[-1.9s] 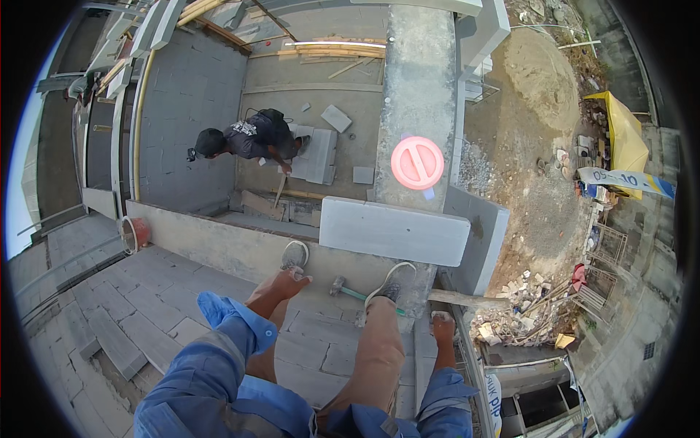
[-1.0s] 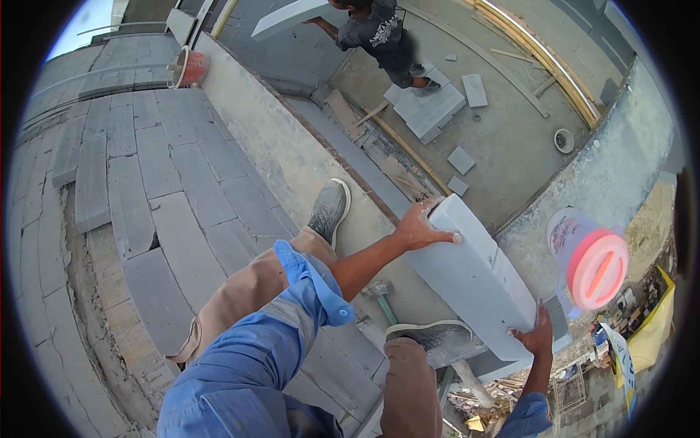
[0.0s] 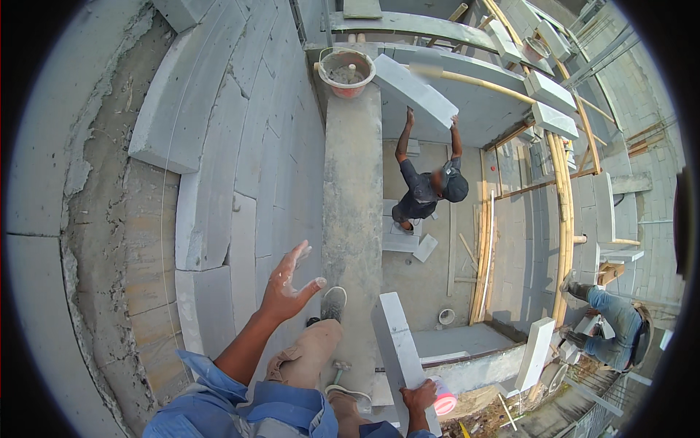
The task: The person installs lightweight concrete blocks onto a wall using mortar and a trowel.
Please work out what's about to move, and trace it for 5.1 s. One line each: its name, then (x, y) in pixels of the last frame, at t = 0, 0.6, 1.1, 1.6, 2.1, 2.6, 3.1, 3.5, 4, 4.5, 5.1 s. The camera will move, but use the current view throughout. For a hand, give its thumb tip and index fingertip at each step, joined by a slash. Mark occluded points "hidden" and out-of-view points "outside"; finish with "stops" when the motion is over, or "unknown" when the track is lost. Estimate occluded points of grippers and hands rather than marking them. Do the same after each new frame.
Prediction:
light grey concrete block: (402, 356) (403, 225) (374, 173) (375, 177) (411, 171) (369, 107) (351, 104) (357, 109) stops
mortar bucket with yellow handle: (347, 73) (347, 73) (347, 73) (349, 73) (344, 150) (343, 162) (336, 157) stops
left hand: (323, 284)/(302, 244) (275, 175)/(262, 168) (328, 122)/(323, 132) (343, 97)/(343, 101) (334, 194)/(326, 198) (340, 218)/(329, 221) (325, 254)/(314, 262) (329, 218)/(321, 223) (215, 232)/(210, 221) (65, 326)/(55, 315) (221, 373)/(210, 370)
right hand: (401, 390)/(424, 384) (410, 270)/(434, 259) (383, 218)/(404, 206) (388, 224)/(408, 213) (421, 219)/(446, 214) (389, 140)/(407, 129) (372, 138)/(394, 127) (384, 183)/(404, 178) (376, 211)/(386, 211) (385, 213)/(392, 220) (312, 154)/(321, 157)

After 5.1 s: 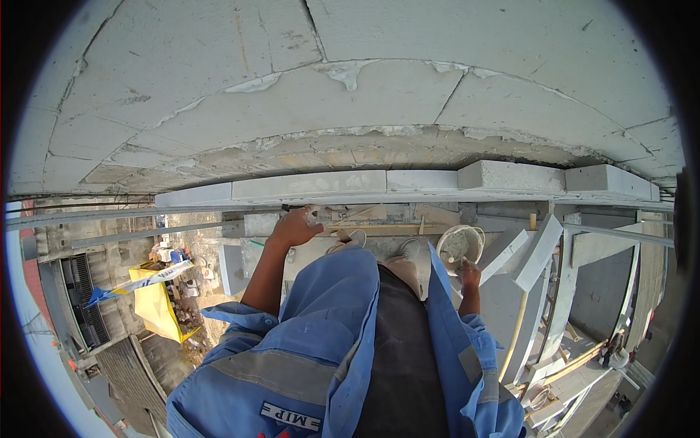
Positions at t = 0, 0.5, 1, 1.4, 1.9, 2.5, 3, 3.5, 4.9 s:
left hand: (321, 230)/(310, 207) (295, 239)/(286, 226) (308, 213)/(310, 186) (317, 216)/(315, 188) (317, 217)/(313, 198) (321, 221)/(313, 201) (326, 219)/(317, 204) (328, 223)/(315, 209) (223, 196)/(198, 190)
right hand: (462, 257)/(460, 259) (438, 260)/(440, 263) (437, 296)/(442, 302) (449, 308)/(460, 316) (490, 274)/(499, 282) (520, 262)/(533, 266) (379, 223)/(412, 197) (507, 213)/(534, 201) (440, 238)/(452, 225)

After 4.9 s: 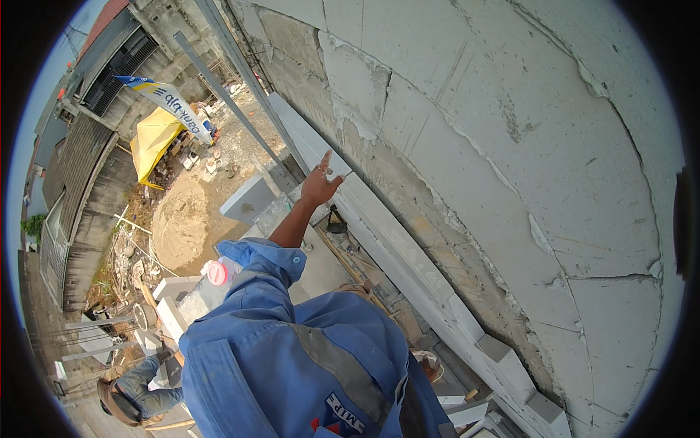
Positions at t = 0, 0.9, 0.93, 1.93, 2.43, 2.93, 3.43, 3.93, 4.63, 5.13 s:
left hand: (342, 178)/(328, 149) (342, 271)/(333, 259) (333, 266)/(323, 255) (347, 261)/(338, 252) (346, 261)/(336, 234) (355, 258)/(360, 223) (354, 256)/(359, 224) (360, 256)/(366, 223) (363, 254)/(362, 221) (369, 250)/(371, 217)
right hand: (427, 357)/(440, 355) (409, 365)/(410, 365) (409, 366)/(410, 366) (392, 369)/(389, 370) (403, 364)/(403, 364) (394, 367)/(389, 370) (395, 366)/(392, 369) (394, 365)/(394, 368) (389, 364)/(390, 366) (380, 364)/(381, 367)

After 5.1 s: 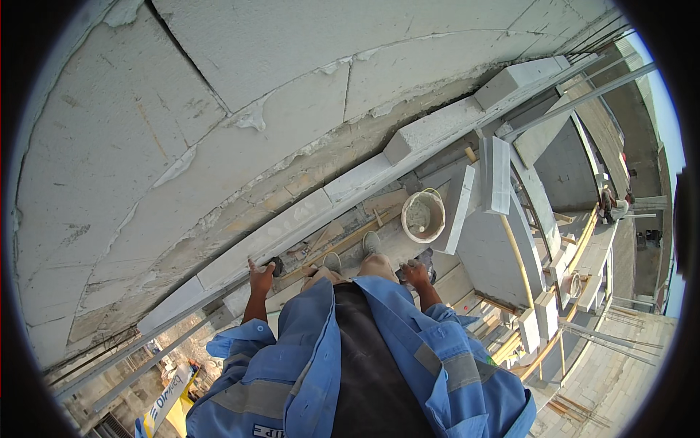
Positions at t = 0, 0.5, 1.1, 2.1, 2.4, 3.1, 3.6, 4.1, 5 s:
trowel with wooden handle: (421, 228) (421, 228) (421, 228) (421, 228) (421, 228) (421, 228) (421, 228) (421, 228) (404, 228)
left hand: (272, 266)/(243, 258) (277, 269)/(254, 259) (288, 262)/(257, 254) (291, 273)/(257, 259) (290, 268)/(253, 256) (282, 268)/(247, 258) (302, 258)/(290, 238) (418, 161)/(432, 135) (406, 141)/(407, 116)
right hand: (398, 267)/(405, 264) (394, 263)/(402, 261) (413, 259)/(414, 255) (408, 259)/(408, 258) (402, 256)/(409, 253) (388, 272)/(395, 266) (390, 271)/(397, 270) (390, 276)/(392, 278) (398, 231)/(392, 235)

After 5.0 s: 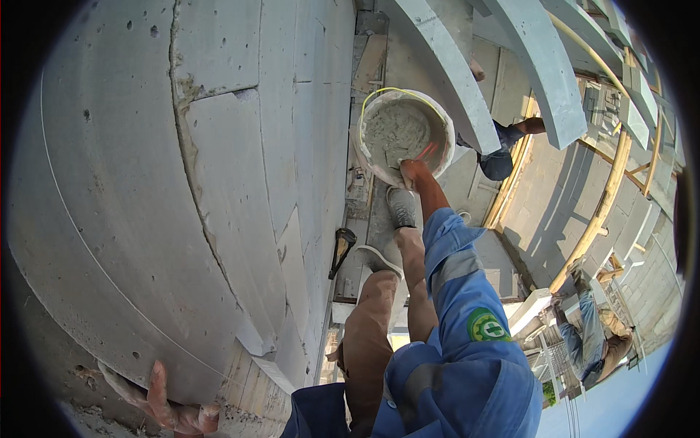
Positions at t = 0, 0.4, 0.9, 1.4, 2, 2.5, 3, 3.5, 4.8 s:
trowel with wooden handle: (402, 161) (432, 134) (392, 164) (402, 158) (428, 163) (386, 284) (287, 314) (277, 324) (263, 322)
left hand: (198, 403)/(147, 367) (198, 405)/(144, 368) (193, 403)/(142, 367) (194, 396)/(151, 363) (207, 385)/(149, 350) (299, 424)/(278, 429) (316, 367)/(291, 367) (308, 357)/(272, 358) (301, 356)/(272, 358)
right hand: (401, 161)/(400, 169) (432, 158)/(439, 149) (406, 184)/(411, 176) (409, 190)/(411, 180) (430, 197)/(429, 191) (429, 296)/(423, 280) (344, 306)/(336, 291) (342, 314)/(320, 309) (338, 302)/(317, 294)

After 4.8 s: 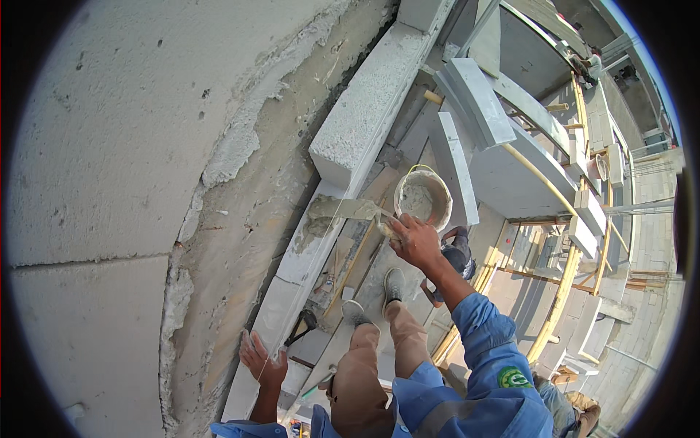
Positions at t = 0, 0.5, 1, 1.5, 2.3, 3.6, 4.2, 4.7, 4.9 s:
trowel with wooden handle: (355, 210) (345, 227) (368, 242) (323, 285) (350, 231) (303, 288) (279, 334) (330, 302) (346, 316)
right hand: (393, 242)/(389, 222) (365, 265)/(368, 244) (367, 283)/(376, 267) (326, 329)/(336, 312) (371, 279)/(377, 261) (341, 317)/(338, 304) (308, 363)/(307, 350) (322, 350)/(334, 334) (338, 357)/(350, 342)

